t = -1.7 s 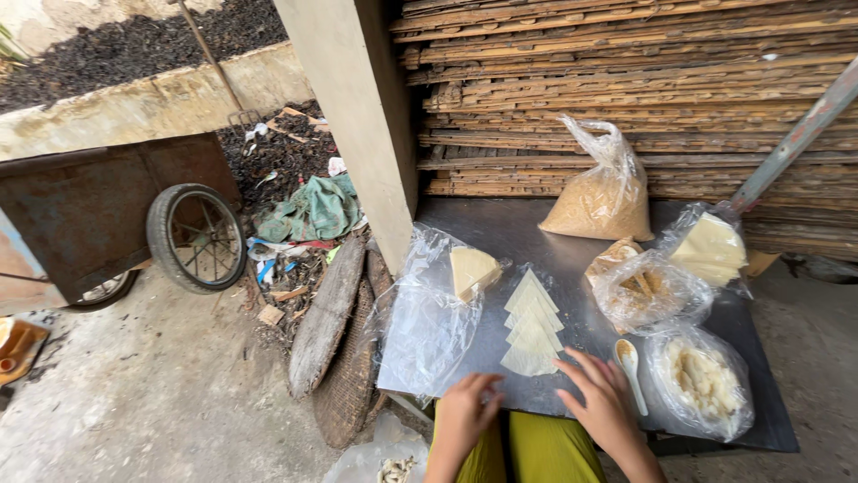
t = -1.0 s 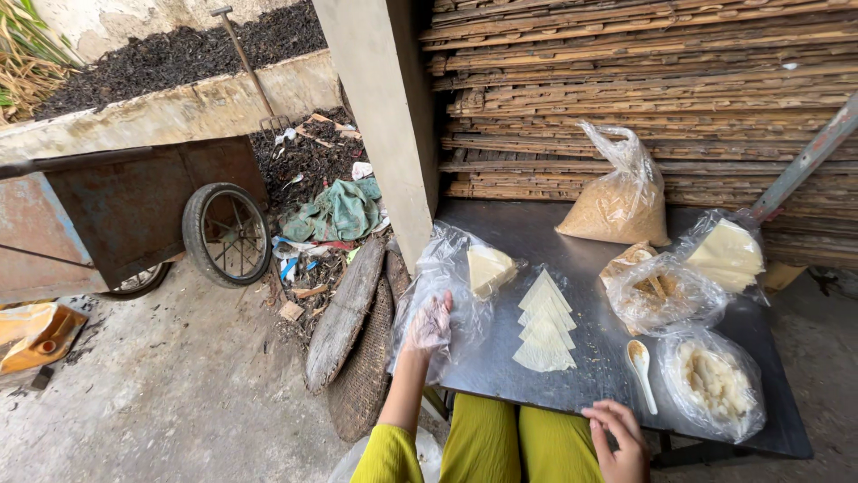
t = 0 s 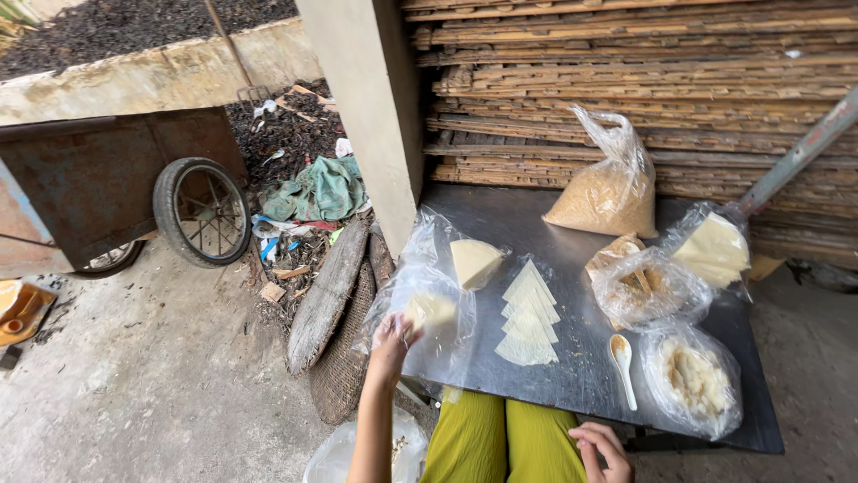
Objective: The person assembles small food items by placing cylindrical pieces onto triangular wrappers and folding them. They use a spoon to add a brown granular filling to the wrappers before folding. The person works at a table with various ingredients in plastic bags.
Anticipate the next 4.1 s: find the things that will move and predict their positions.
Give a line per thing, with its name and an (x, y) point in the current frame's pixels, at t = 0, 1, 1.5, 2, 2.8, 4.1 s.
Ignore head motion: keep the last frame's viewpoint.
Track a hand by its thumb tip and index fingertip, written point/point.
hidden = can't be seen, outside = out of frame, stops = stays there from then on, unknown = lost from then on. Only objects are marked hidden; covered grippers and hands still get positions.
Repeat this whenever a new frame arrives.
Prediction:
thin stack of triangular wrappers: (429, 311) (447, 351) (447, 351) (451, 355) (455, 357) (461, 365)
triangular wrapper: hidden hidden hidden hidden (525, 335) (521, 370)
left hand: (407, 317)/(408, 312) (447, 383)/(446, 369) (443, 366)/(439, 358) (444, 370)/(428, 344) (446, 380)/(442, 370) (478, 350)/(478, 343)
right hand: (584, 435)/(575, 430) (466, 378)/(461, 363) (457, 363)/(458, 358) (465, 356)/(463, 355) (529, 357)/(527, 351) (513, 347)/(510, 333)

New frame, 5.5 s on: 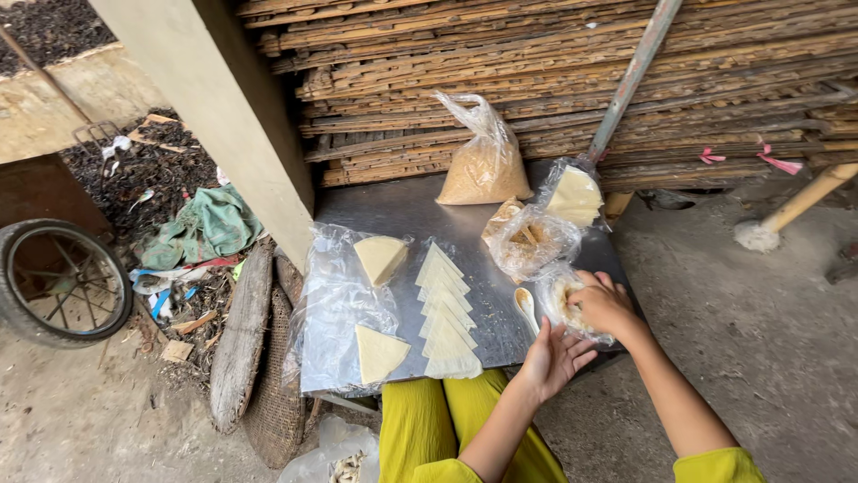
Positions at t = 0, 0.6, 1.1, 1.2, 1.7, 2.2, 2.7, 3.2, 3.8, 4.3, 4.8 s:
left hand: (544, 316)/(572, 320) (545, 320)/(569, 318) (458, 362)/(436, 333) (460, 355)/(423, 321) (466, 361)/(421, 322) (466, 362)/(421, 322) (468, 362)/(421, 321) (468, 361)/(421, 322) (469, 363)/(423, 321) (429, 310)/(419, 289) (429, 310)/(421, 287)
right hand: (584, 310)/(570, 307) (607, 306)/(594, 305) (496, 342)/(461, 334) (485, 345)/(451, 337) (488, 314)/(450, 291) (473, 345)/(435, 324) (482, 291)/(452, 260) (479, 293)/(439, 268) (471, 314)/(433, 297) (474, 311)/(434, 285) (471, 287)/(429, 273)

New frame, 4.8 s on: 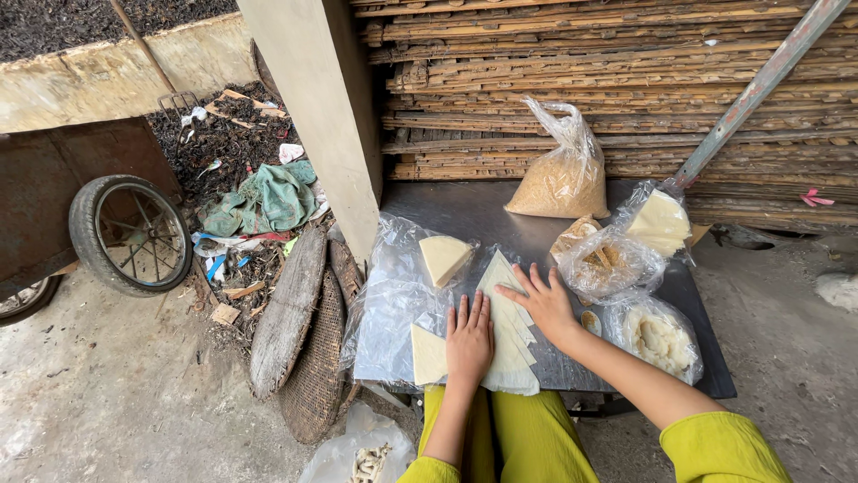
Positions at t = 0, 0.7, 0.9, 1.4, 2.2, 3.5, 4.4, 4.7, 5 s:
white soup spoon: (593, 326) (593, 326) (593, 326) (593, 326) (593, 326) (593, 326) (584, 339) (569, 343) (570, 347)
right hand: (534, 304)/(493, 283) (529, 269)/(488, 267) (529, 263)/(486, 259) (534, 245)/(496, 221) (687, 377)/(663, 323) (718, 444)/(675, 384) (592, 353)/(595, 344) (577, 355)/(585, 335) (581, 350)/(585, 349)

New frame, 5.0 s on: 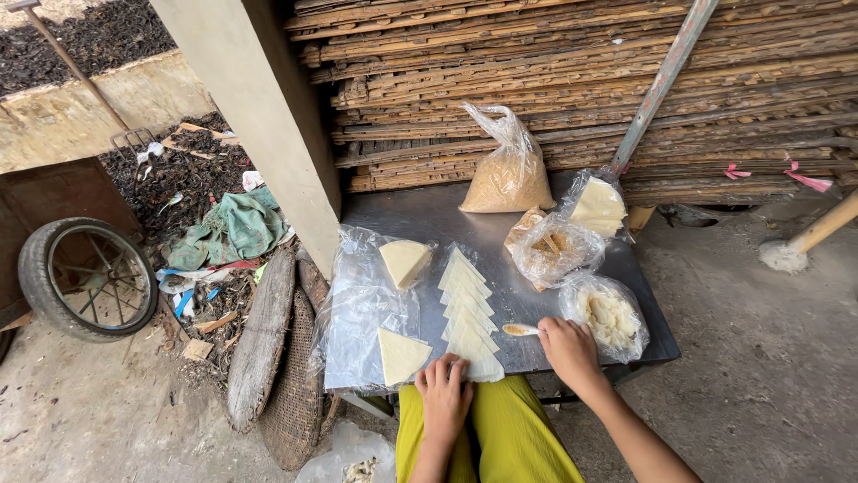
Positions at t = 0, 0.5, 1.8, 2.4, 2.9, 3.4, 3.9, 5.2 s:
white soup spoon: (528, 330) (559, 239) (569, 257) (488, 352) (486, 355) (486, 355) (523, 325) (525, 325)
right hand: (539, 332)/(543, 330) (577, 229)/(574, 232) (590, 258)/(585, 257) (504, 357)/(498, 347) (506, 363)/(499, 349) (507, 362)/(504, 351) (542, 332)/(548, 328) (472, 380)/(476, 359)

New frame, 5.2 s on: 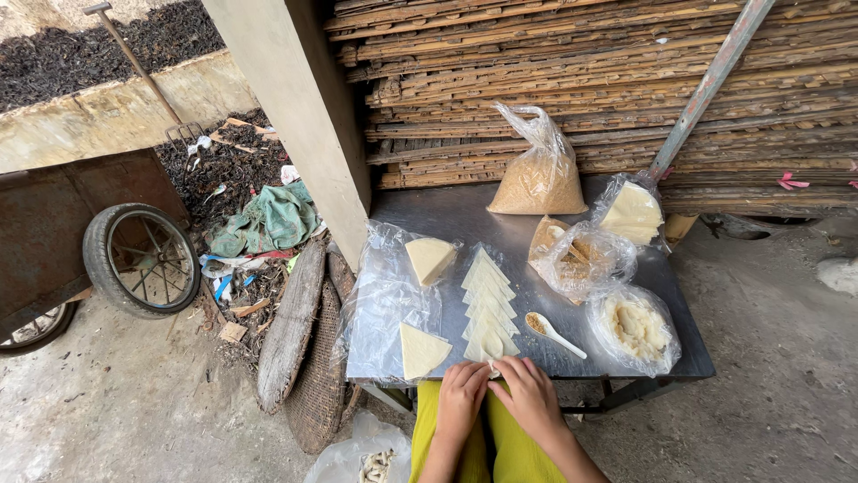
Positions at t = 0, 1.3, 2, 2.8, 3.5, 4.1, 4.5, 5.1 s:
triangular wrapper: (492, 369) (484, 353) (490, 347) (489, 337) (486, 324) (457, 340) (455, 349) (358, 472)
left hand: (488, 380)/(487, 367) (483, 358)/(485, 353) (487, 351)/(486, 348) (482, 340)/(483, 333) (482, 329)/(483, 318) (478, 345)/(477, 338) (480, 350)/(475, 343) (370, 457)/(360, 455)
right hand: (493, 384)/(498, 362) (494, 355)/(494, 349) (495, 354)/(495, 348) (495, 340)/(494, 334) (494, 332)/(497, 320) (500, 308)/(502, 301) (509, 299)/(513, 294) (498, 358)/(496, 340)

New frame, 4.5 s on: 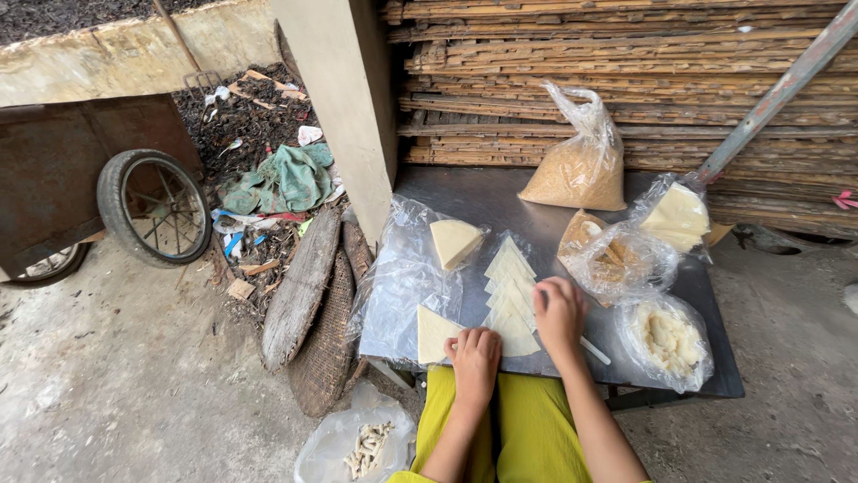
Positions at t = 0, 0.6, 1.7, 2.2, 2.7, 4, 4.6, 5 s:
white soup spoon: (590, 347) (590, 347) (646, 263) hidden hidden (588, 302) (515, 345) (521, 337)
triangular wrapper: (473, 337) (360, 444) hidden hidden hidden hidden hidden hidden
left hand: (499, 341)/(496, 334) (373, 431)/(362, 427) (504, 342)/(503, 339) (504, 343)/(503, 339) (497, 351)/(496, 336) (491, 366)/(490, 362) (489, 365)/(487, 358) (493, 367)/(494, 348)
right hand: (534, 291)/(539, 286) (518, 352)/(518, 334) (657, 274)/(662, 272) (599, 253)/(599, 250) (606, 246)/(605, 247) (611, 306)/(602, 304) (529, 353)/(523, 336) (536, 347)/(535, 336)

